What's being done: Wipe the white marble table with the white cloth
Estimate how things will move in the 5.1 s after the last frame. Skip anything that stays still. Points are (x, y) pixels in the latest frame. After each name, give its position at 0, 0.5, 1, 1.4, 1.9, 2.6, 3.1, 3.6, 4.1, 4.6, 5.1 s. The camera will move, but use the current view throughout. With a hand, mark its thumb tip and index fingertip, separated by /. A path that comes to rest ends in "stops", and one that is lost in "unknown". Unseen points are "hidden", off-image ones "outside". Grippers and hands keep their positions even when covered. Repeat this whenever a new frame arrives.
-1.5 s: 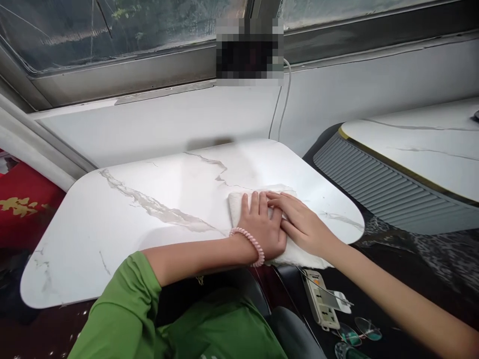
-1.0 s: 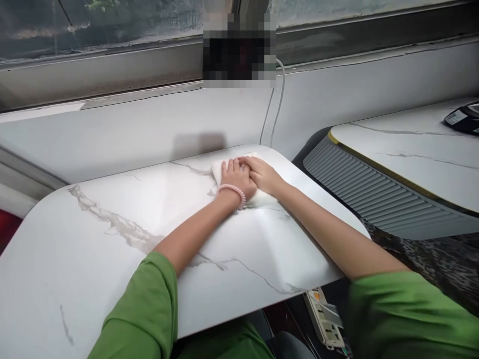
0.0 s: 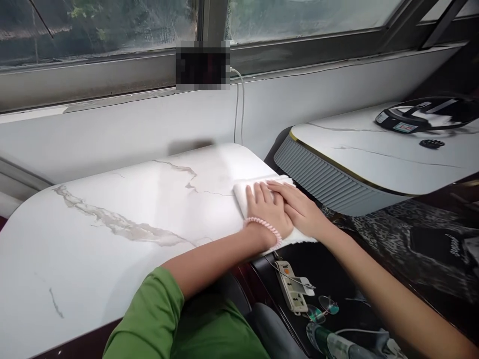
white cloth: (272, 211) (264, 192) (230, 160) (227, 153) (235, 178) (237, 215) (204, 164) (202, 164) (218, 232) (194, 201) (181, 168)
left hand: (284, 208)/(272, 188) (274, 190)/(265, 174) (235, 154)/(231, 145) (231, 145)/(231, 140) (238, 171)/(235, 159) (241, 212)/(241, 194) (207, 157)/(210, 151) (204, 160)/(204, 152) (223, 230)/(222, 207) (193, 188)/(194, 176) (181, 157)/(185, 152)
right hand: (280, 201)/(263, 188) (270, 184)/(256, 173) (235, 150)/(223, 147) (232, 143)/(223, 139) (237, 167)/(227, 160) (242, 205)/(230, 191) (209, 155)/(202, 152) (205, 157)/(197, 153) (221, 221)/(211, 206) (196, 184)/(188, 176) (184, 155)/(178, 152)

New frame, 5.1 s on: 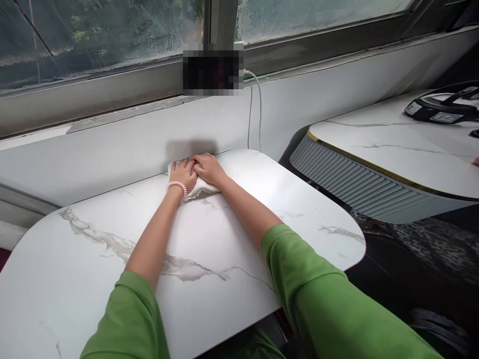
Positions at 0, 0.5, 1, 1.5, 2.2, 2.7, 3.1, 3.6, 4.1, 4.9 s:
white cloth: (193, 179) (203, 213) (205, 264) (172, 193) (179, 209) (192, 303) (158, 240) (144, 196) (148, 217) (121, 272)
left hand: (193, 168)/(197, 162) (202, 204)/(203, 190) (205, 255)/(201, 229) (169, 185)/(172, 175) (173, 200)/(176, 187) (189, 293)/(189, 259) (152, 229)/(156, 212) (140, 187)/(146, 178) (144, 209)/(147, 194) (110, 262)/(119, 237)
right hand: (196, 166)/(189, 163) (205, 197)/(195, 187) (203, 242)/(188, 226) (173, 180)/(166, 177) (179, 195)/(173, 187) (190, 284)/(176, 260) (156, 223)/(148, 216) (145, 184)/(140, 182) (151, 205)/(145, 197) (119, 256)/(112, 242)

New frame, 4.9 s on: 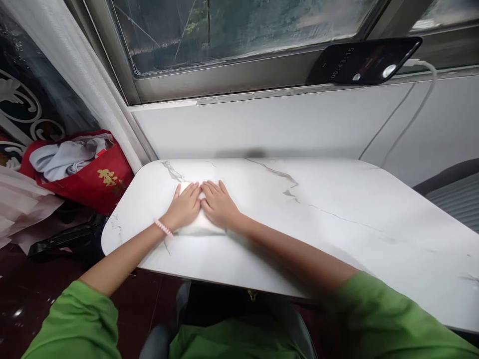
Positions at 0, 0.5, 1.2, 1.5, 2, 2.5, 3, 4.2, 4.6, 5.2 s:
white cloth: (200, 210) (192, 171) (183, 198) (168, 241) (153, 187) (155, 173) (144, 210) (169, 173) (171, 174) (196, 245)
left hand: (197, 199)/(203, 187) (190, 161)/(197, 156) (182, 190)/(187, 179) (164, 231)/(169, 213) (153, 178)/(159, 171) (155, 166)/(161, 160) (146, 200)/(151, 188) (168, 163)/(174, 159) (171, 165)/(176, 160) (193, 235)/(198, 213)
right hand: (204, 199)/(198, 188) (196, 161)/(194, 156) (186, 190)/(186, 178) (167, 235)/(165, 213) (155, 178)/(155, 170) (157, 166)/(158, 160) (148, 200)/(150, 187) (171, 164)/(170, 160) (174, 165)/(173, 162) (196, 235)/(190, 213)

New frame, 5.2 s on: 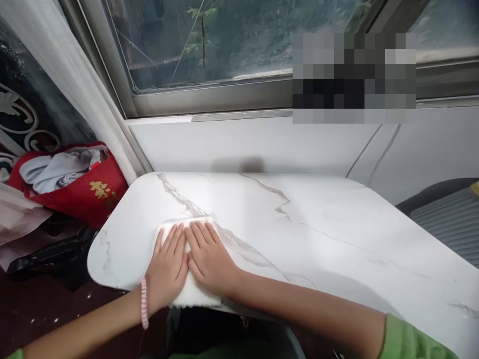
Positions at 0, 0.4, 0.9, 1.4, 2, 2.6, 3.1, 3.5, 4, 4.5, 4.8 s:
white cloth: (189, 263) (186, 212) (188, 182) (203, 204) (246, 273) (233, 191) (237, 194) (269, 253) (290, 256) (265, 185) (264, 183)
left hand: (185, 253)/(191, 229) (184, 204)/(192, 192) (188, 175)/(195, 168) (200, 193)/(206, 183) (247, 259)/(251, 236) (233, 182)/(237, 174) (236, 184)/(239, 175) (271, 239)/(270, 218) (295, 244)/(294, 222) (267, 174)/(271, 170) (266, 174)/(270, 169)
right hand: (189, 252)/(184, 228) (188, 203)/(187, 188) (191, 175)/(192, 166) (206, 193)/(203, 181) (253, 257)/(239, 230) (238, 179)/(231, 173) (241, 182)/(233, 174) (274, 235)/(263, 216) (297, 236)/(282, 218) (270, 172)/(261, 167) (271, 172)/(262, 166)

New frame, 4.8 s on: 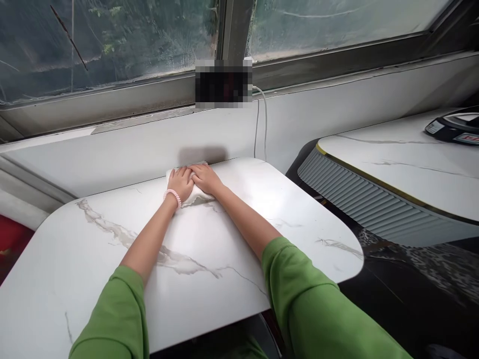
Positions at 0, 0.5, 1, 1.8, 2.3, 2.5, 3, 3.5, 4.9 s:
white cloth: (192, 185) (251, 258) (256, 240) (219, 178) (316, 237) (324, 237) (272, 189) (246, 170) (235, 197)
left hand: (190, 177)/(193, 171) (258, 248)/(246, 222) (262, 235)/(254, 212) (221, 171)/(220, 165) (327, 229)/(313, 205) (341, 234)/(326, 208) (279, 184)/(272, 171) (252, 161)/(251, 153) (239, 187)/(240, 177)
right hand: (194, 175)/(187, 170) (252, 238)/(236, 223) (256, 224)/(243, 213) (222, 168)/(214, 165) (328, 223)/(304, 209) (332, 225)/(312, 212) (275, 180)/(262, 175) (254, 159)/(244, 155) (241, 186)/(231, 181)

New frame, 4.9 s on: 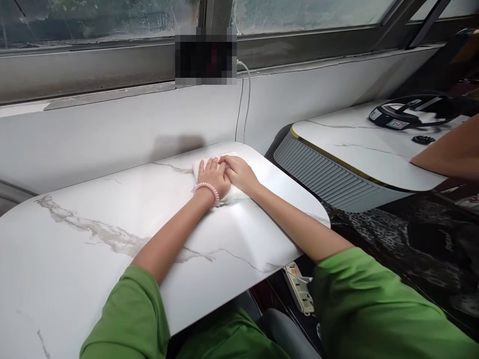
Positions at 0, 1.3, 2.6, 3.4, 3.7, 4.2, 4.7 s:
white cloth: (221, 182) (237, 255) (182, 187) (170, 222) (152, 188) (156, 192) (169, 282)
left hand: (225, 172)/(224, 162) (246, 253)/(239, 224) (183, 180)/(182, 169) (168, 214)/(171, 198) (149, 180)/(155, 170) (151, 186)/(154, 176) (167, 271)/(171, 241)
right hand: (227, 170)/(216, 166) (246, 245)/(228, 226) (186, 177)/(176, 171) (170, 211)/(161, 198) (153, 178)/(145, 171) (155, 183)/(148, 174) (169, 274)/(158, 243)

